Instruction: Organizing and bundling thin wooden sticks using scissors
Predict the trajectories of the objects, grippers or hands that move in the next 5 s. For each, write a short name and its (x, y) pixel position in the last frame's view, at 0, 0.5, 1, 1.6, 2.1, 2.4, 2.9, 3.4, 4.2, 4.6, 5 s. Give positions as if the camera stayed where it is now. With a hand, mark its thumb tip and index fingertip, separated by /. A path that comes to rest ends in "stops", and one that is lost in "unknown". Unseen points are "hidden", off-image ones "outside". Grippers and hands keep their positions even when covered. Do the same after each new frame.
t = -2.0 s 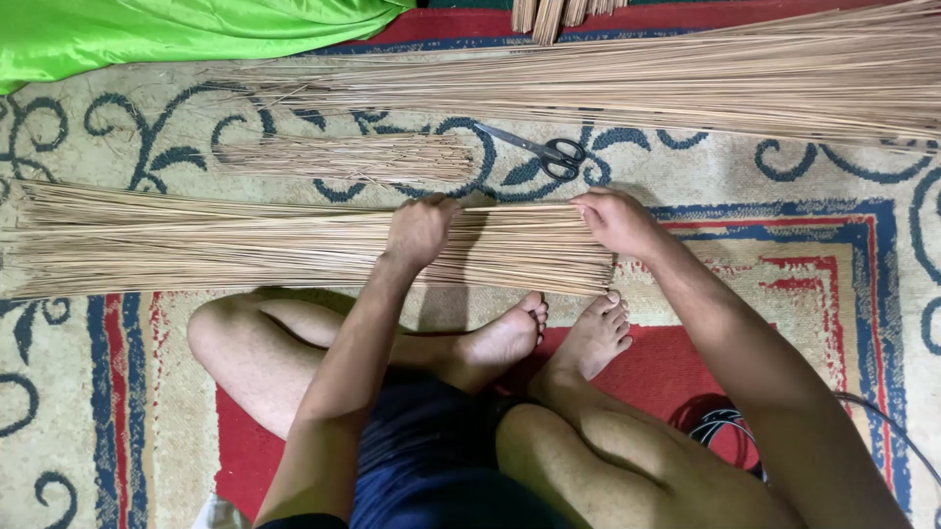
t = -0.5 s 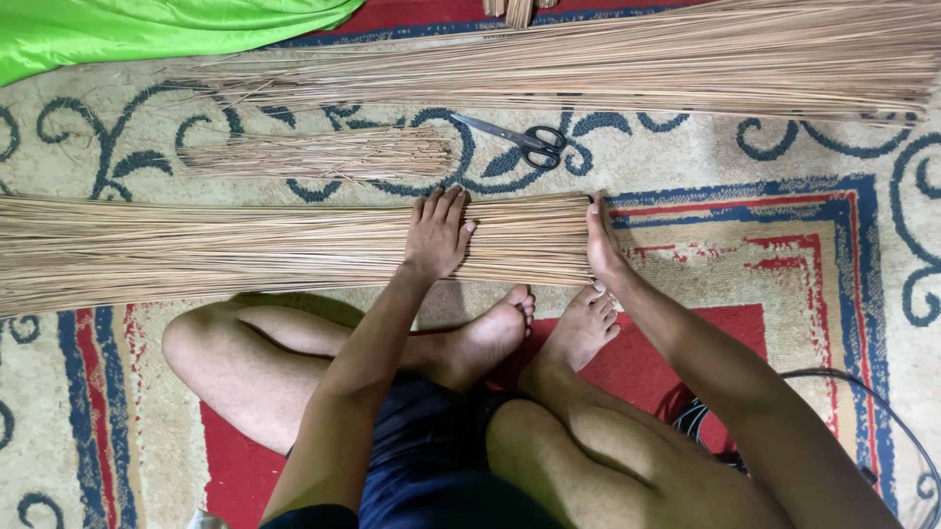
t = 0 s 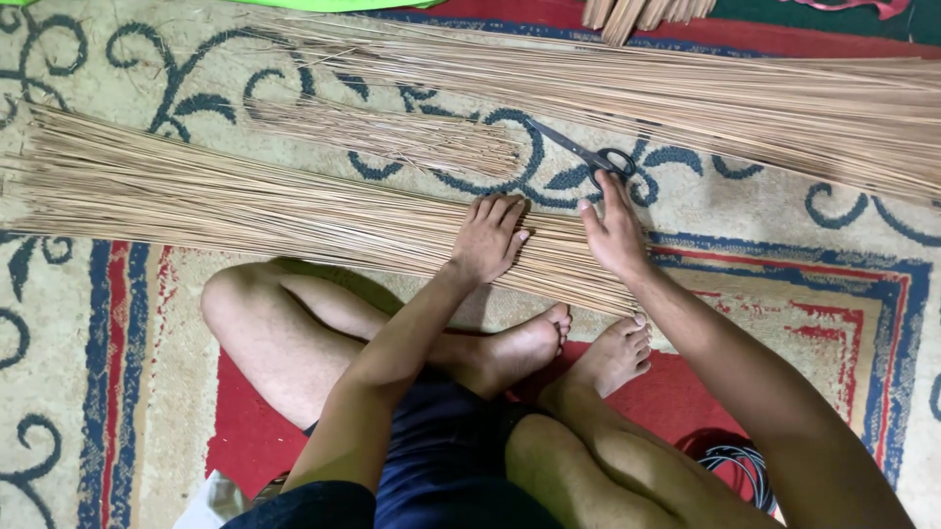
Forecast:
long thin wooden stick: hidden hidden hidden hidden hidden hidden hidden hidden hidden (415, 110) (481, 138)
left hand: (528, 234)/(524, 205) (386, 122)/(382, 118) (331, 78)/(329, 59) (320, 70)/(319, 62) (406, 143)/(402, 143) (403, 101)/(401, 100) (394, 110)/(393, 98) (339, 114)/(344, 97) (378, 96)/(380, 85) (351, 101)/(349, 107) (445, 167)/(440, 144)
right hand: (583, 204)/(599, 172) (454, 147)/(449, 127) (396, 95)/(398, 81) (414, 91)/(413, 80) (460, 105)/(460, 95) (461, 104)/(462, 95) (432, 142)/(434, 124) (428, 141)/(432, 125) (430, 119)/(433, 103) (482, 117)/(477, 114) (521, 146)/(519, 144)

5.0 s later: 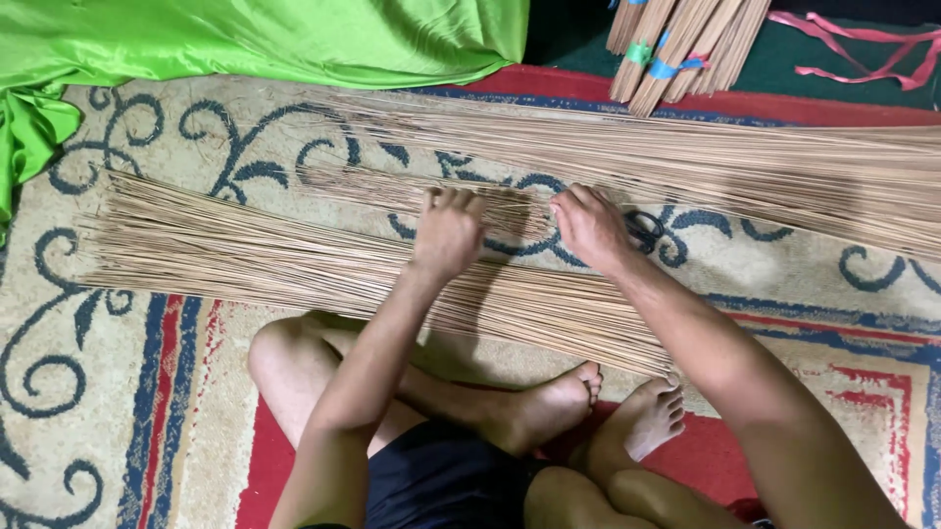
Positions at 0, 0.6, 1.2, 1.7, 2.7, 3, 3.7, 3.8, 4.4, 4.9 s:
long thin wooden stick: (518, 201) (574, 249) (573, 261) (514, 262) (430, 227) (429, 240) (426, 254) (426, 253) (425, 256) (441, 260)
left hand: (483, 228)/(480, 207) (486, 251)/(484, 250) (497, 258)/(497, 256) (568, 286)/(573, 286) (579, 253)/(583, 255) (568, 269)/(567, 269) (554, 279)/(549, 277) (554, 279)/(549, 278) (553, 277)/(548, 276) (549, 259)/(548, 258)
right hand: (555, 208)/(554, 206) (646, 261)/(642, 257) (645, 276)/(641, 272) (596, 287)/(594, 286) (692, 279)/(684, 274) (691, 293)/(684, 289) (674, 310)/(680, 312) (674, 311)/(681, 314) (672, 310)/(680, 306) (712, 260)/(716, 251)

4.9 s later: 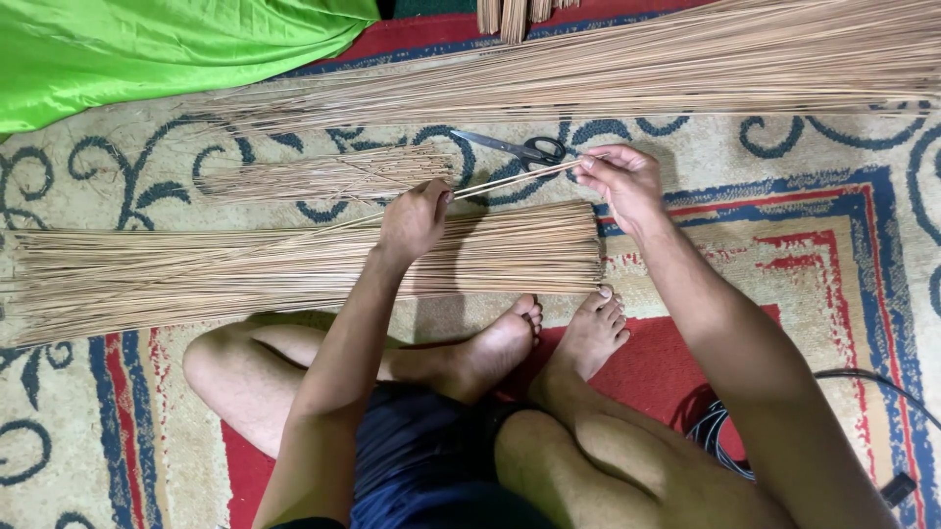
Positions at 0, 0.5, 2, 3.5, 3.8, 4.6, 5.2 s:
long thin wooden stick: (331, 228) (329, 219) (380, 226) (500, 218) (524, 210) (551, 209) (592, 213)
left hand: (444, 202)/(445, 202) (442, 193)/(444, 190) (488, 219)/(487, 218) (469, 228)/(475, 230) (436, 228)/(443, 226) (445, 231)/(455, 227) (436, 232)/(444, 231)
right hand: (585, 159)/(589, 150) (596, 146)/(611, 127) (520, 221)/(517, 222) (528, 222)/(525, 223) (544, 222)/(546, 222) (536, 222)/(536, 224) (568, 219)/(568, 224)

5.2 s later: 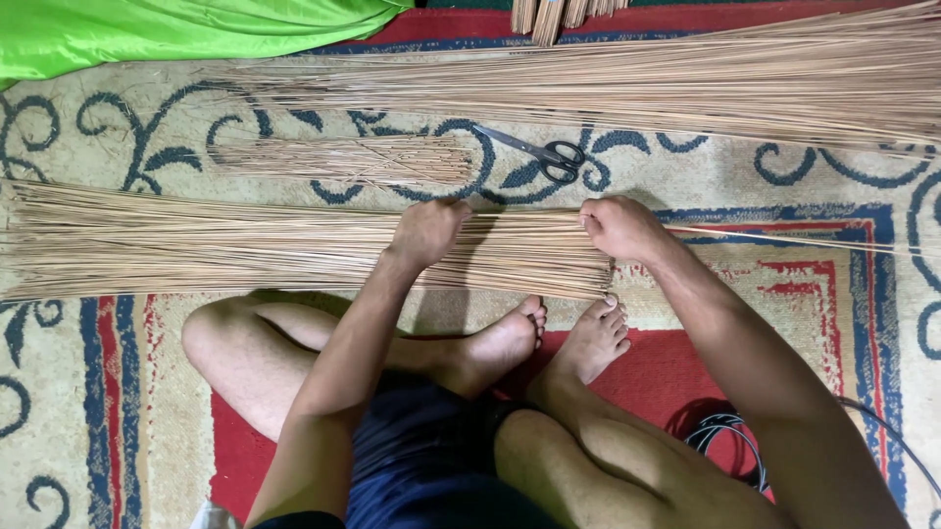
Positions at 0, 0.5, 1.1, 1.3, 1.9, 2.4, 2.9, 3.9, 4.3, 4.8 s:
black-handled scissors: (540, 151) (540, 151) (540, 151) (540, 151) (541, 156) (538, 175) (504, 180) (445, 196) (450, 197) (459, 199)
long thin wooden stick: (610, 220) (596, 254) (570, 255) (566, 252) (545, 257) (548, 259) stops
left hand: (453, 224)/(461, 223) (485, 234)/(484, 233) (444, 220)/(441, 200) (434, 217)/(433, 199) (425, 228)/(430, 213) (424, 221)/(427, 206) (425, 218)/(429, 202) (440, 213)/(446, 202) (441, 217)/(449, 205) (441, 224)/(448, 212)
right hand: (585, 224)/(585, 229) (507, 236)/(512, 247) (495, 232)/(493, 243) (489, 230)/(486, 239) (554, 179)/(559, 161) (540, 205)/(552, 192) (499, 221)/(518, 196) (463, 218)/(491, 196) (467, 219)/(485, 191) (470, 217)/(484, 179)

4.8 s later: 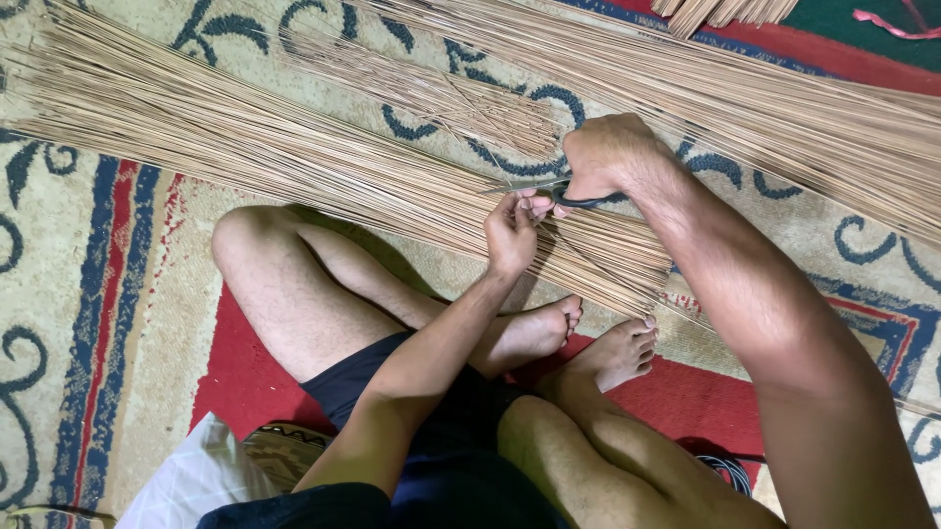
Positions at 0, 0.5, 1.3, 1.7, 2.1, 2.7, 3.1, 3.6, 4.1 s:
black-handled scissors: (556, 184) (585, 144) (635, 161) stops
long thin wooden stick: (625, 281) (628, 281) (673, 275) (695, 260) (700, 261) (682, 242) (625, 222) (583, 217) (453, 174)
left hand: (523, 201)/(534, 191) (514, 199)/(525, 186) (483, 156)/(492, 141) (456, 136)/(392, 115) (565, 214)/(571, 210) (539, 213)/(539, 209) (532, 200)/(530, 201) (554, 231)/(565, 228) (491, 195)/(500, 193)
right hand: (562, 207)/(584, 169) (616, 177)/(622, 175) (593, 220)/(580, 233) (598, 212)/(592, 222) (590, 221)/(586, 223) (617, 232)/(611, 236) (625, 238)/(617, 232) (601, 233)/(594, 235) (644, 232)/(638, 228)

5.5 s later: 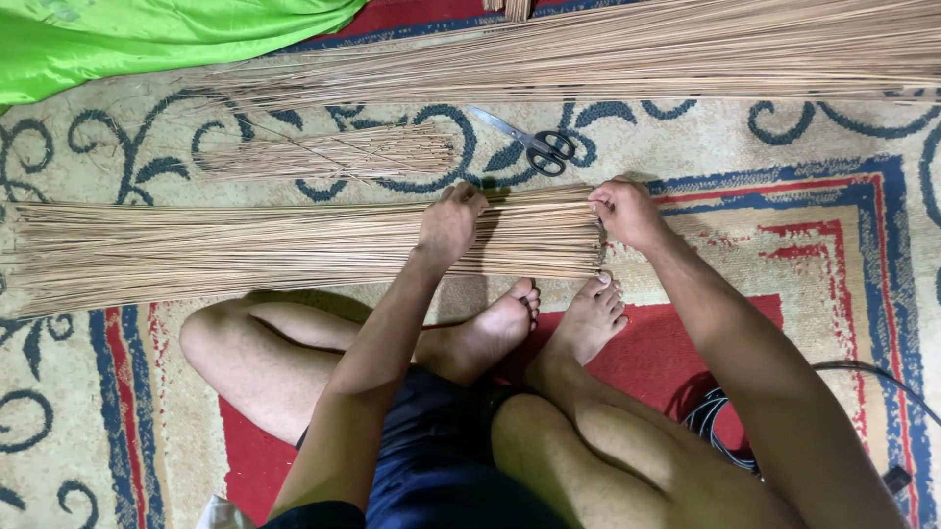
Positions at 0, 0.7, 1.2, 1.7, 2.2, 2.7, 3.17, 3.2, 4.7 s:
left hand: (475, 217)/(481, 212) (484, 213)/(484, 199) (490, 218)/(496, 199) (488, 222)/(493, 202) (483, 224)/(483, 216) (480, 223)/(475, 223) (483, 218)/(477, 216) (483, 219)/(477, 217) (449, 244)/(447, 235)
right hand: (592, 206)/(588, 199) (609, 189)/(600, 182) (594, 189)/(585, 184) (599, 208)/(595, 202) (601, 206)/(593, 199) (603, 213)/(595, 205) (602, 211)/(596, 203) (601, 210)/(595, 202) (605, 218)/(597, 205)

